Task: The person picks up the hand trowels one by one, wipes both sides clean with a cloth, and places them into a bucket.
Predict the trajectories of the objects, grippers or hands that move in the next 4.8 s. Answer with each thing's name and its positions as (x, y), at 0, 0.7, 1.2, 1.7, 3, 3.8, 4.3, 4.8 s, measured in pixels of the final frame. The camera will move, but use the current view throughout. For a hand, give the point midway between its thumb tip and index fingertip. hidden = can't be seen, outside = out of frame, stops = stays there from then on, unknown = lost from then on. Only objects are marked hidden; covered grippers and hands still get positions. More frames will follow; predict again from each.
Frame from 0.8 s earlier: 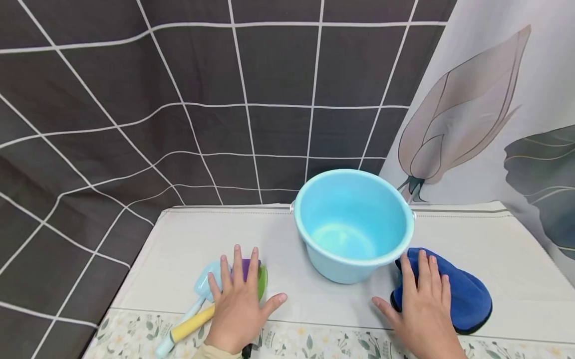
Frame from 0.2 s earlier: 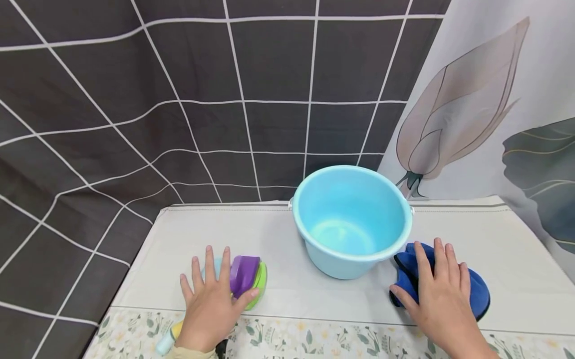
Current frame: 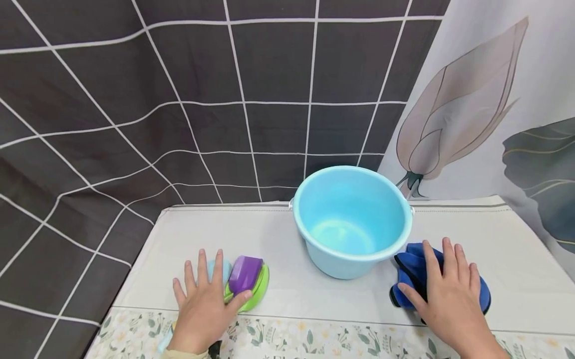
left hand: (236, 272) (204, 295) (202, 310) (199, 320) (201, 317) (189, 312) (188, 334) unknown
right hand: (419, 264) (424, 255) (434, 259) stops

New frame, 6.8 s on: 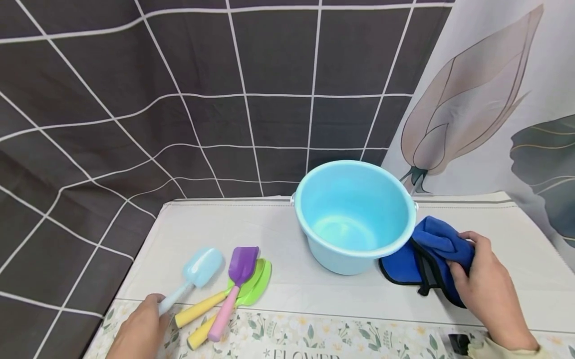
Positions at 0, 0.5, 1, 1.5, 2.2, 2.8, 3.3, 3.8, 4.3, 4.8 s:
light blue hand trowel: (190, 283) (197, 272) (221, 272) (244, 276) (272, 292) (293, 297) (306, 300) stops
blue cloth with black trim: (432, 259) (444, 249) (456, 244) (461, 244) (474, 246) (441, 257) (386, 274) (348, 301) (335, 307) (337, 306)
left hand: (165, 314) (185, 289) (205, 287) (231, 290) (258, 302) (277, 306) (291, 304) (295, 303) (294, 301) (292, 299)
right hand: (469, 249) (472, 237) (492, 234) (498, 238) (522, 245) (481, 259) (401, 292) (358, 323) (325, 314) (315, 305)

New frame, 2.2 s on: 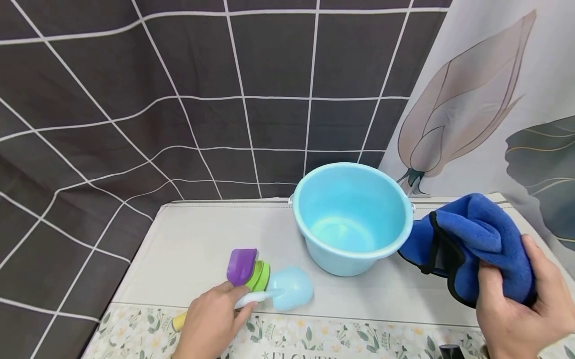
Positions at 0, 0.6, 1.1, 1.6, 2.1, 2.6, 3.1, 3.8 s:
light blue hand trowel: (270, 294) (291, 299) (304, 302) stops
blue cloth with black trim: (470, 247) (438, 258) (384, 275) (347, 302) (333, 309) (335, 308) (342, 309) (343, 310)
left hand: (256, 305) (275, 308) (290, 306) (293, 305) (292, 303) (290, 302) (293, 303) (296, 304)
right hand: (518, 246) (477, 260) (399, 294) (356, 325) (324, 316) (313, 307) (314, 315) (318, 312)

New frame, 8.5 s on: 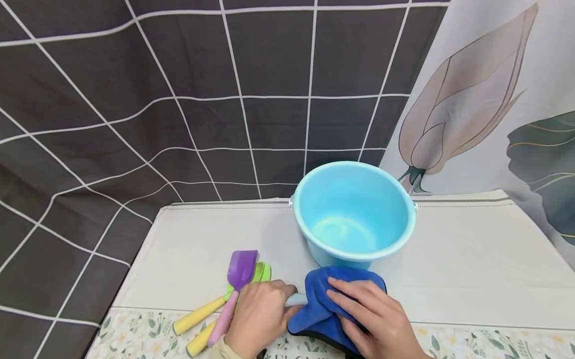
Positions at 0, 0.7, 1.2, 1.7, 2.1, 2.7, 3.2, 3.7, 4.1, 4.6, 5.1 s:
light blue hand trowel: (311, 298) (312, 300) (312, 299) (311, 299) (311, 298) (310, 298) (310, 297) (309, 297) (306, 296) (303, 294) (301, 292)
left hand: (305, 301) (300, 306) (302, 302) (301, 302) (303, 302) (301, 302) (298, 301) (295, 301) (290, 302) (287, 301) (283, 299)
right hand: (337, 307) (320, 314) (325, 311) (326, 308) (328, 308) (330, 305) (330, 304) (334, 304) (336, 301) (339, 298) (342, 296)

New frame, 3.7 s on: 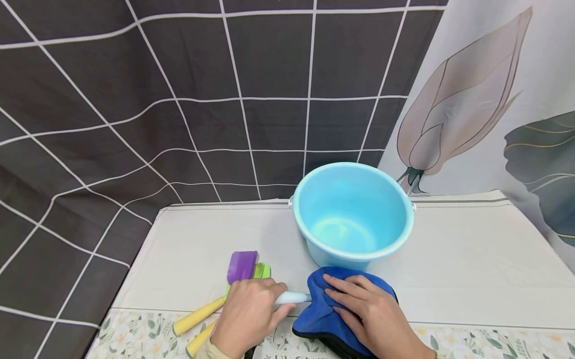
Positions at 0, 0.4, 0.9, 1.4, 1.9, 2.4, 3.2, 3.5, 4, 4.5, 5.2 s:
blue cloth with black trim: (346, 310) (347, 309) (348, 310) (348, 308) (348, 309) (347, 306) (344, 306) (340, 307) (337, 309) (333, 311) (331, 314)
left hand: (294, 301) (290, 302) (286, 301) (283, 300) (279, 300) (279, 297) (286, 304) (286, 304) (291, 305) (296, 309) (291, 317)
right hand: (333, 304) (336, 301) (339, 298) (342, 296) (340, 292) (347, 291) (349, 295) (347, 299) (345, 307) (339, 316) (320, 329)

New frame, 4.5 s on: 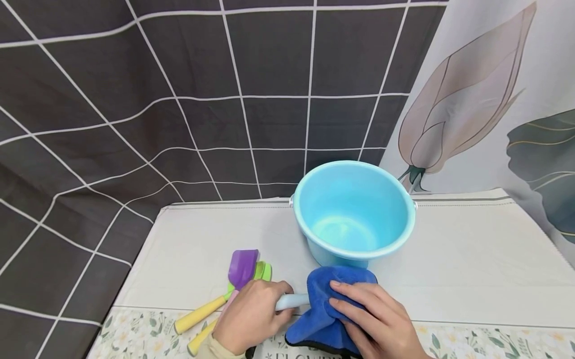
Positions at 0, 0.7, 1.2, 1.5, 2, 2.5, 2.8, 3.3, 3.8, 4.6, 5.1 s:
blue cloth with black trim: (334, 310) (332, 312) (333, 312) (335, 312) hidden hidden hidden (337, 312) (339, 312) (347, 310) (352, 309)
left hand: (297, 307) (292, 316) stops
right hand: (340, 314) (321, 327) (314, 325) (316, 321) unknown

